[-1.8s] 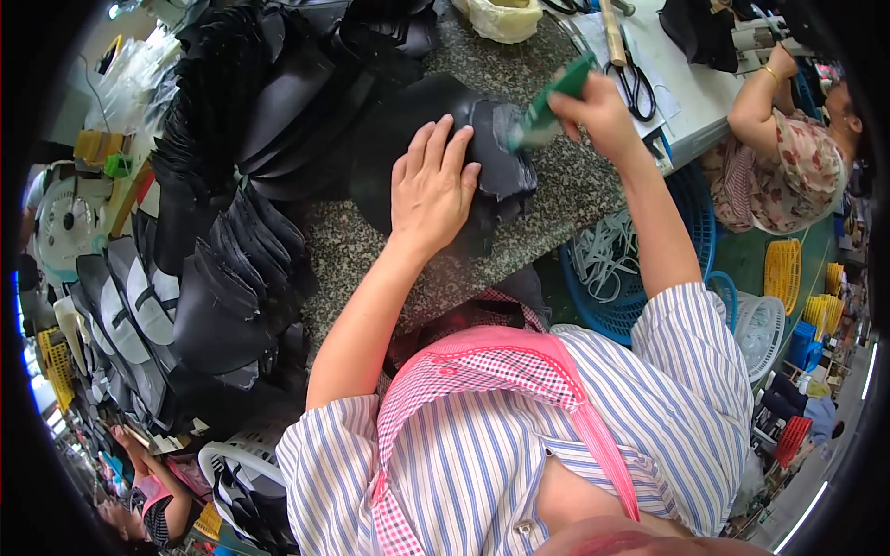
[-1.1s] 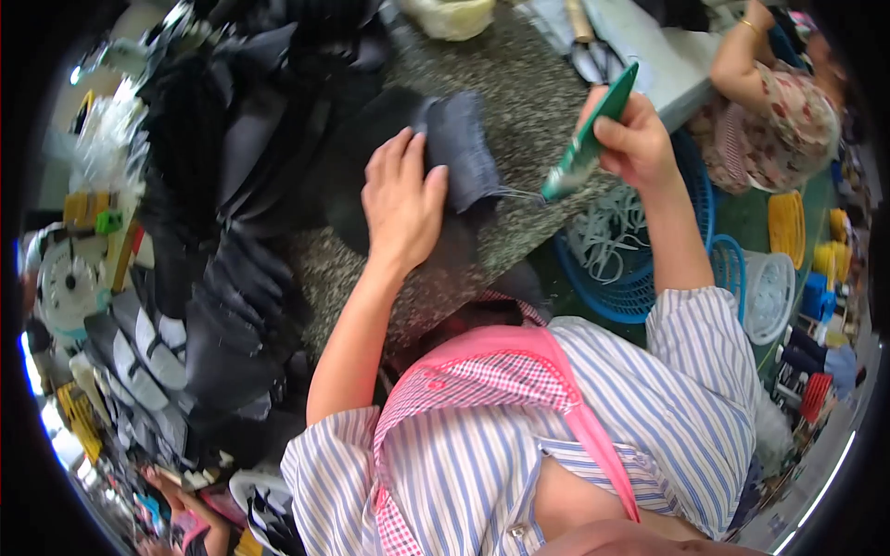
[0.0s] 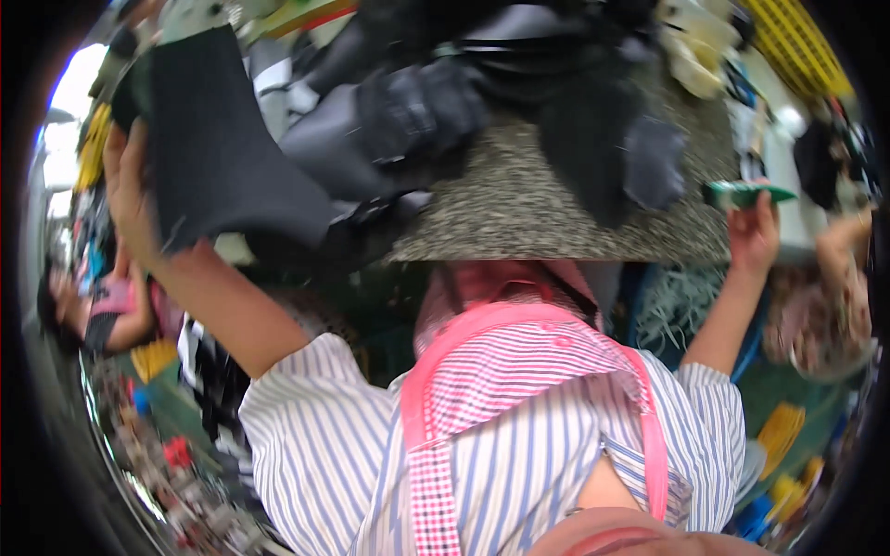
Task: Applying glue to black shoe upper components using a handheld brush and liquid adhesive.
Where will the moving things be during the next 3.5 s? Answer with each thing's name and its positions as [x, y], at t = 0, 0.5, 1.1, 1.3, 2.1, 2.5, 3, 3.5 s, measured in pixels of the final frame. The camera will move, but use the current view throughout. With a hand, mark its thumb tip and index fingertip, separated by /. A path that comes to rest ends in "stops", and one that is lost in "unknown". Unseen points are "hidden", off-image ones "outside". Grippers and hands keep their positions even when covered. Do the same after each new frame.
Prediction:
green glue brush: [747, 195] [739, 175] [702, 138] [712, 194] [717, 206] [718, 188] [689, 212] [700, 239]
black shoe upper piece: [216, 146] [313, 157] [418, 126] stops
black shoe upper piece: [609, 153] [609, 153] [609, 153] [609, 153] [609, 153] [609, 153] [609, 153] [599, 137]
left hand: [141, 136]/[136, 113] [337, 112]/[314, 102] [631, 154]/[642, 132] [620, 151]/[633, 127] [621, 151]/[631, 127] [626, 151]/[636, 126] [632, 153]/[642, 130] [637, 139]/[637, 122]
right hand: [768, 195]/[759, 180] [757, 173]/[750, 163] [703, 140]/[704, 139] [713, 183]/[714, 180] [715, 194]/[713, 190] [726, 179]/[719, 185] [697, 202]/[700, 190] [709, 227]/[706, 213]

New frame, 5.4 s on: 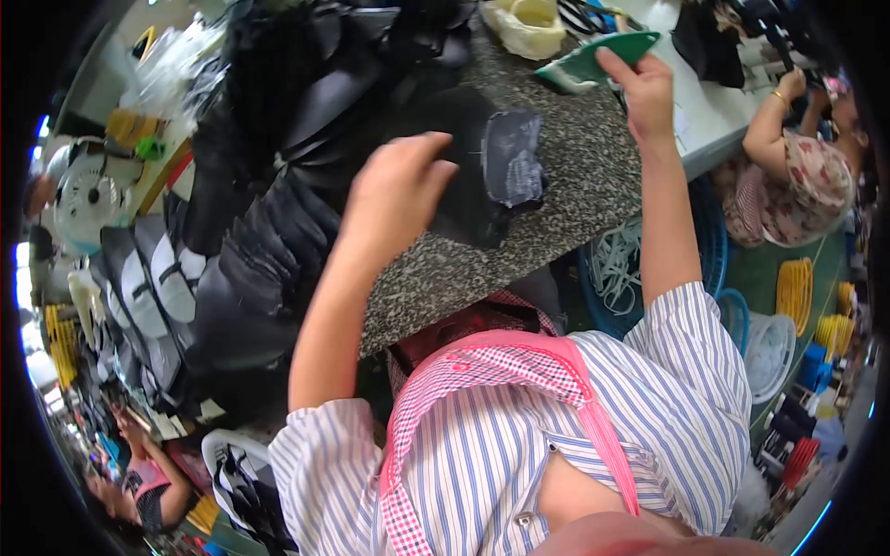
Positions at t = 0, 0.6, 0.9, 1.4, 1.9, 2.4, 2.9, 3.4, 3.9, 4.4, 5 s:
green glue brush: [595, 60] [557, 12] [564, 9] [564, 9] [564, 9] [564, 9] [564, 9] [557, 3] [606, 32] [532, 27] [529, 86]
stack of black shoe uppers: [250, 97] [250, 97] [250, 97] [258, 101] [253, 72] [434, 116] [461, 114] [471, 124] stops
black shoe upper piece: hidden hidden hidden [212, 172] [241, 169] [313, 165] [370, 124] [361, 135] [380, 124] [406, 105] [402, 107]
left hand: [447, 167]/[443, 140] [467, 190]/[457, 145] [259, 154]/[197, 140] [288, 133]/[230, 91] [248, 100]/[217, 74] [440, 142]/[421, 54] [510, 159]/[451, 81] [421, 131]/[401, 87] [438, 93]/[419, 53] [455, 63]/[451, 48] [456, 70]/[450, 55]
right hand: [603, 56]/[600, 55] [555, 2]/outside [300, 33]/outside [291, 76]/[271, 52] [286, 64]/[265, 36] [515, 135]/[525, 63] [540, 158]/[529, 93] [546, 4]/[557, 2] [614, 17]/[616, 22] [545, 6]/[545, 6] [537, 54]/[538, 43]

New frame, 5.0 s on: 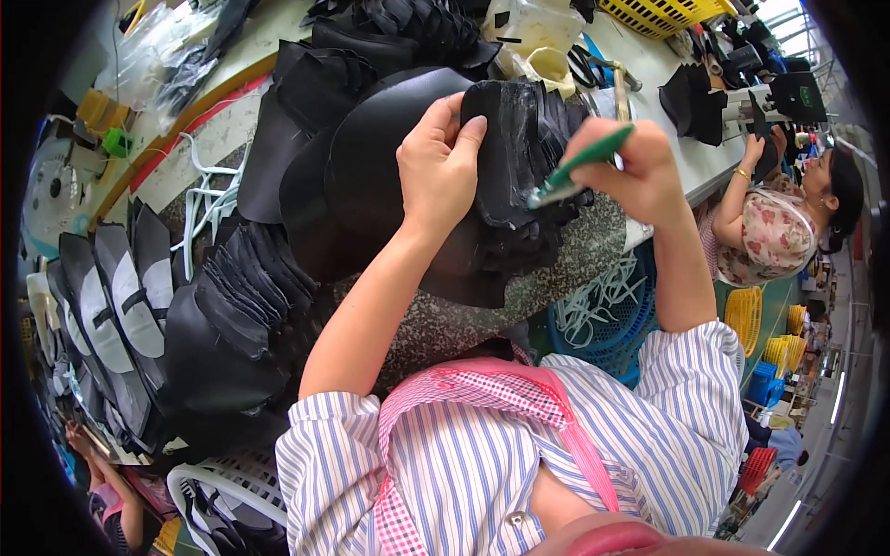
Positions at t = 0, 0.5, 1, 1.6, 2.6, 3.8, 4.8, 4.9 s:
green glue brush: [578, 167] [619, 117] [629, 105] [612, 121] [668, 104] [616, 69] [583, 177] [615, 110]
black shoe upper piece: [424, 153] [430, 154] [434, 154] [438, 151] [71, 207] [161, 207] stops
black shoe upper piece: hidden hidden hidden hidden [442, 163] [415, 134] [430, 153] [436, 146]
right hand: [582, 129]/[584, 116] [611, 109]/[610, 106] [628, 98]/[624, 100] [621, 115]/[614, 124] [688, 94]/[687, 92] [610, 67]/[609, 73] [575, 158]/[576, 154] [595, 114]/[593, 111]

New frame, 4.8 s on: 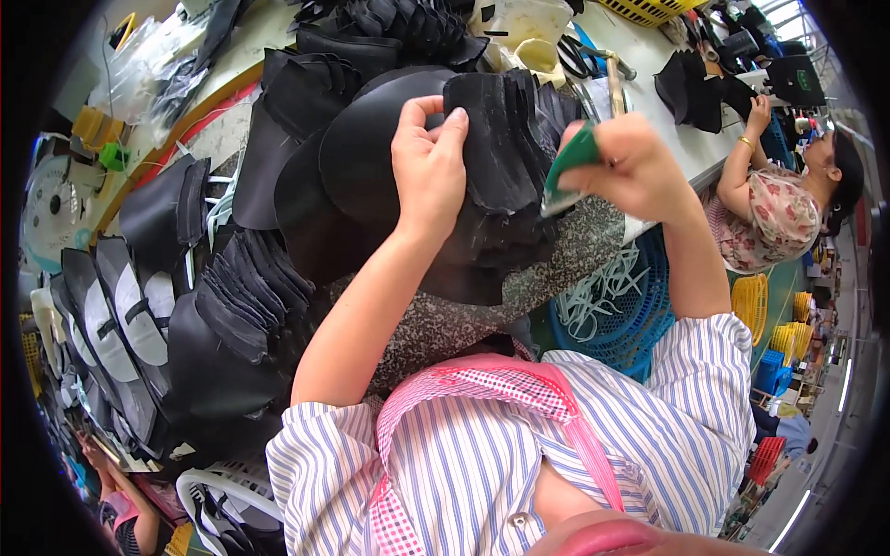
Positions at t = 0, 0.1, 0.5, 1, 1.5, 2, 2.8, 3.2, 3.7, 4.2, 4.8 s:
green glue brush: [570, 167] [598, 96] [639, 137] [627, 127] [576, 105] [568, 179] [557, 107] [588, 28] [565, 48] [675, 76] [552, 181]
black shoe upper piece: [420, 150] [426, 142] [354, 135] [101, 217] [150, 213] [150, 213] [150, 213] [150, 213] [150, 213] hidden hidden
black shoe upper piece: hidden hidden hidden [419, 147] [419, 147] [419, 147] [432, 147] [443, 132] [65, 226] [156, 209] [150, 216]
left hand: [463, 108]/[457, 105] [467, 104]/[461, 101] [361, 73]/[360, 67] [112, 179]/[109, 167] [423, 149]/[417, 109] [469, 167]/[459, 128] [475, 160]/[461, 70] [457, 134]/[433, 90] unknown
right hand: [563, 148]/[564, 144] [581, 102]/[579, 100] [656, 127]/[645, 111] [654, 113]/[639, 98] [579, 105]/[571, 89] [564, 161]/[564, 149] [569, 114]/[573, 104] [587, 35]/[597, 34] [571, 50]/[573, 48] [693, 81]/[691, 73] [555, 171]/[561, 152]

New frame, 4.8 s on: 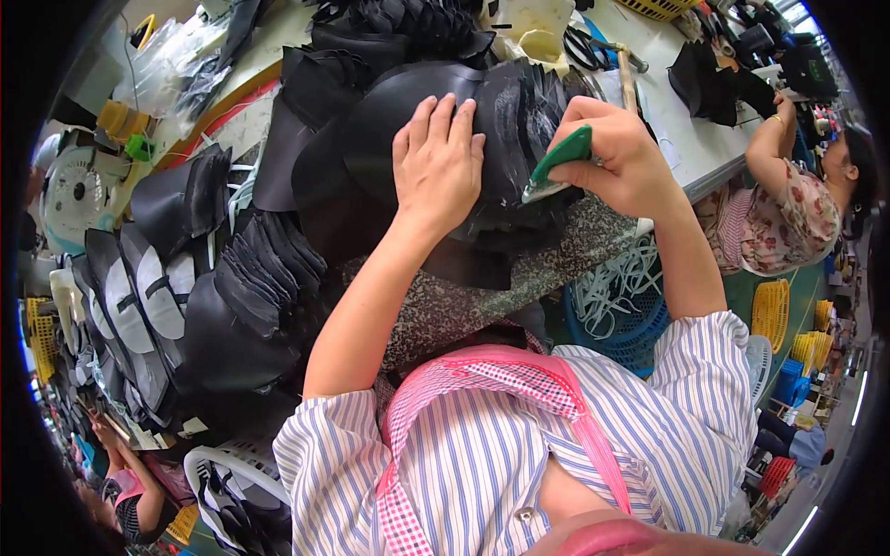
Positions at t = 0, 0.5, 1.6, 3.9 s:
green glue brush: [559, 163] [570, 222] [600, 40] [596, 46]
black shoe upper piece: [438, 136] [438, 136] [73, 177] [182, 195]
black shoe upper piece: hidden hidden [433, 135] [68, 193]
right hand: [561, 153]/[567, 135] [587, 208]/[585, 199] [601, 43]/[599, 40] [609, 39]/[604, 38]

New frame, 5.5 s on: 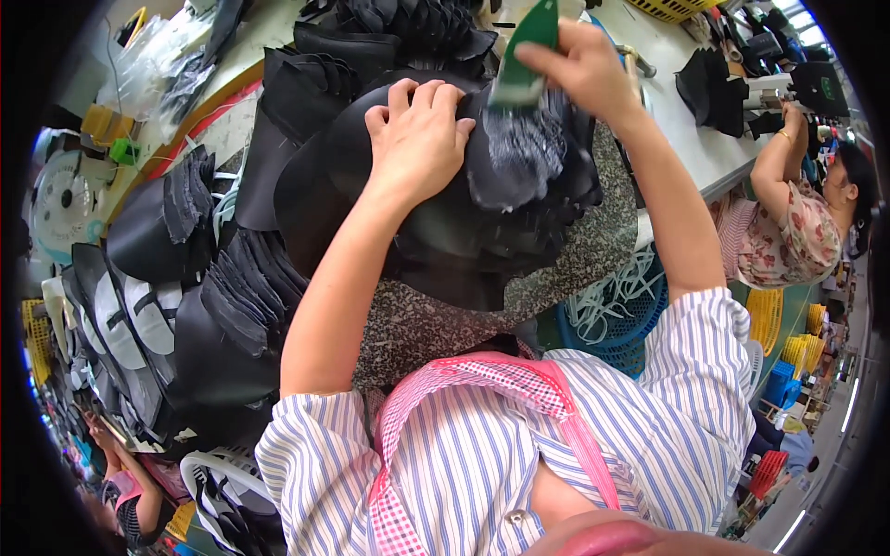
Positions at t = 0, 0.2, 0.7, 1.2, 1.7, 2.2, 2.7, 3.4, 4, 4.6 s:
green glue brush: [526, 56] [544, 47] [645, 76] [622, 51] [575, 49] [539, 67] [557, 136] [528, 61] [557, 48] [598, 184]
black shoe upper piece: [424, 156] [416, 149] [197, 202] [148, 230] [145, 223] [145, 223] [145, 223] [145, 223] [145, 223] hidden
black shoe upper piece: hidden hidden [433, 143] [433, 143] [433, 143] [433, 143] [433, 143] [431, 153] [63, 272] [141, 256]
left hand: [468, 125]/[456, 98] [457, 124]/[446, 99] [138, 157]/[136, 139] [143, 204]/[137, 194] [426, 179]/[439, 137] [486, 162]/[477, 108] [483, 167]/[475, 107] [471, 139]/[467, 89] unknown
right hand: [547, 48]/[552, 54] [528, 48]/[530, 46] [657, 58]/[645, 46] [643, 42]/[637, 31] [582, 51]/[583, 46] [557, 48]/[558, 48] [568, 134]/[567, 124] [548, 42]/[551, 41] [564, 57]/[554, 49] [588, 188]/[586, 173]

